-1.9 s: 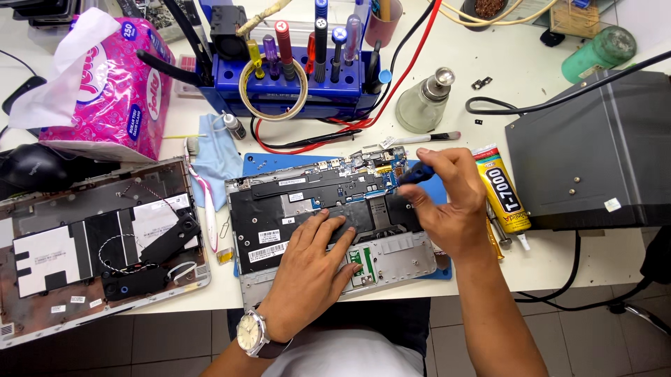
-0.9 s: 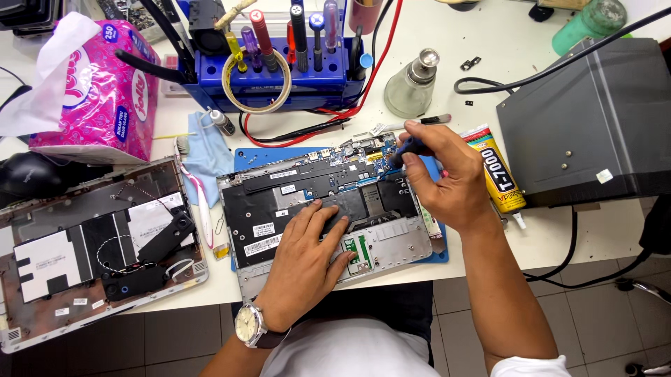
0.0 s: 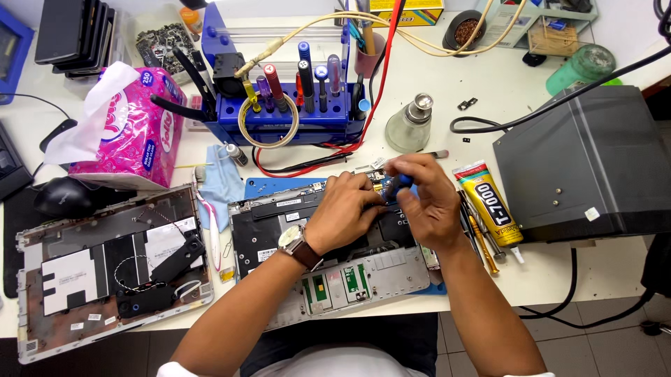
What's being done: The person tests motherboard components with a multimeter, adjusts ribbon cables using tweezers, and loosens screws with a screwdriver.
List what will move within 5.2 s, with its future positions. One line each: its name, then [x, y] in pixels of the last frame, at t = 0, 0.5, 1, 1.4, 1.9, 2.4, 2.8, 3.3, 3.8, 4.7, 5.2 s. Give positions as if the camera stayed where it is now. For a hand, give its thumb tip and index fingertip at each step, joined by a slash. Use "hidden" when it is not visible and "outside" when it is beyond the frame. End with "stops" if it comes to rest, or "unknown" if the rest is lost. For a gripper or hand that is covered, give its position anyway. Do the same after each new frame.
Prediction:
blue and black handled screwdriver: [395, 186] [399, 183] [391, 188] [395, 190] [400, 181] [400, 181] [404, 179] [407, 180] [406, 184] [414, 179] [439, 179]
left hand: [380, 212]/[382, 206] [383, 211]/[380, 208] [384, 210]/[378, 207] [382, 211]/[377, 208] [384, 211]/[377, 206] [373, 224]/[371, 198] [375, 223]/[371, 198] [373, 220]/[371, 198] [373, 220]/[371, 197] [373, 218]/[370, 198] [387, 206]/[382, 204]
right hand: [408, 186]/[400, 162] [405, 186]/[412, 156] [390, 194]/[399, 162] [387, 195]/[396, 164] [392, 188]/[412, 157] [403, 186]/[411, 160] [401, 191]/[412, 165] [397, 193]/[424, 156] [406, 193]/[427, 155] [409, 188]/[433, 153] [446, 180]/[479, 148]

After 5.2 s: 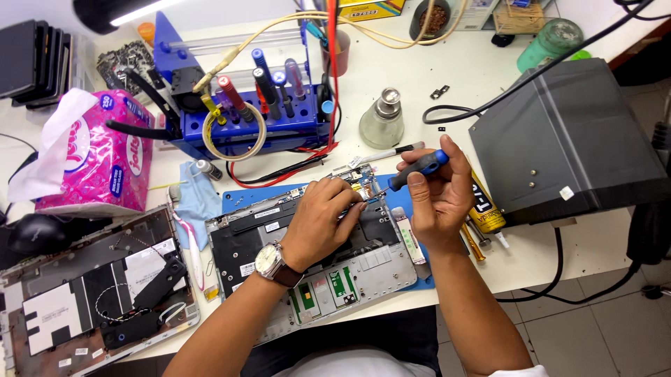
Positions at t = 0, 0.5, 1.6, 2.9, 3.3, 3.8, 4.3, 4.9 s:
blue and black handled screwdriver: [409, 174] [463, 161] [356, 196] [299, 209] [283, 216] [274, 217] [264, 227] [273, 232]
left hand: [363, 206]/[358, 204] [396, 184]/[388, 186] [318, 271]/[309, 235] [303, 284]/[287, 247] [301, 287]/[286, 249] [301, 289]/[285, 250] [301, 290]/[286, 250] [282, 248]/[277, 225]
right hand: [416, 175]/[445, 139] [468, 157]/[515, 133] [359, 196]/[377, 162] [302, 212]/[305, 186] [273, 221]/[279, 186] [271, 225]/[259, 201] [269, 228]/[241, 216] [268, 235]/[251, 213]

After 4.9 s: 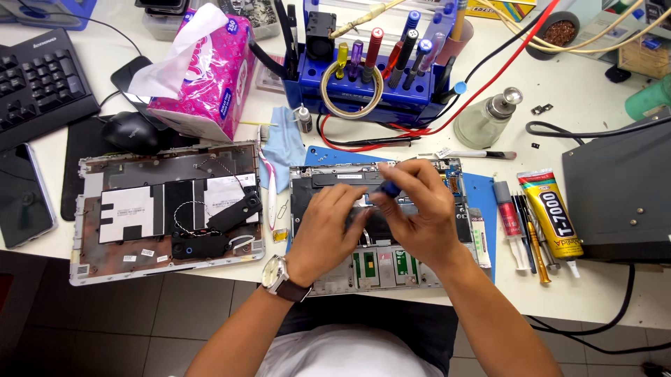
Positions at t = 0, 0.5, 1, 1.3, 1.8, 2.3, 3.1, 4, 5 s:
blue and black handled screwdriver: [386, 191] [389, 180] [388, 177] [386, 179] [387, 177] [387, 179] [369, 187] [384, 185] [434, 179]
left hand: [368, 211]/[368, 188] [372, 223]/[368, 196] [371, 236]/[363, 203] [371, 233]/[363, 204] [369, 230]/[363, 202] [369, 230]/[364, 203] [365, 230]/[362, 211] [369, 229]/[364, 207] [370, 222]/[369, 197]
right hand: [376, 193]/[375, 166] [385, 180]/[387, 153] [395, 177]/[390, 146] [389, 181]/[384, 152] [388, 182]/[385, 154] [379, 187]/[377, 157] [357, 196]/[355, 174] [373, 188]/[374, 164] [432, 178]/[461, 139]

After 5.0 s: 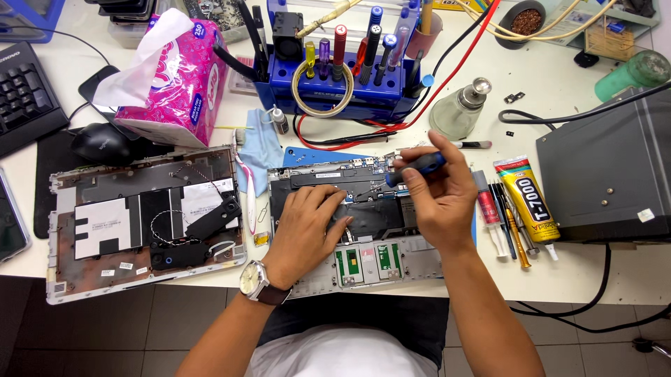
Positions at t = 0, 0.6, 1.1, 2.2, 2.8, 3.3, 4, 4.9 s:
blue and black handled screwdriver: [407, 173] [421, 174] [499, 172] [530, 177] [437, 162] [415, 141] [407, 145] [404, 139]
left hand: [350, 220]/[347, 195] [364, 208]/[367, 208] [407, 203]/[406, 204] [442, 179]/[440, 175] [368, 239]/[366, 198] [368, 240]/[363, 196] [352, 239]/[347, 196] [350, 245]/[344, 195]
right hand: [405, 172]/[430, 132] [428, 168]/[448, 133] [498, 173]/[550, 153] [529, 176]/[569, 160] [422, 166]/[451, 135] [405, 140]/[426, 114] [388, 146]/[412, 122] [388, 146]/[411, 108]

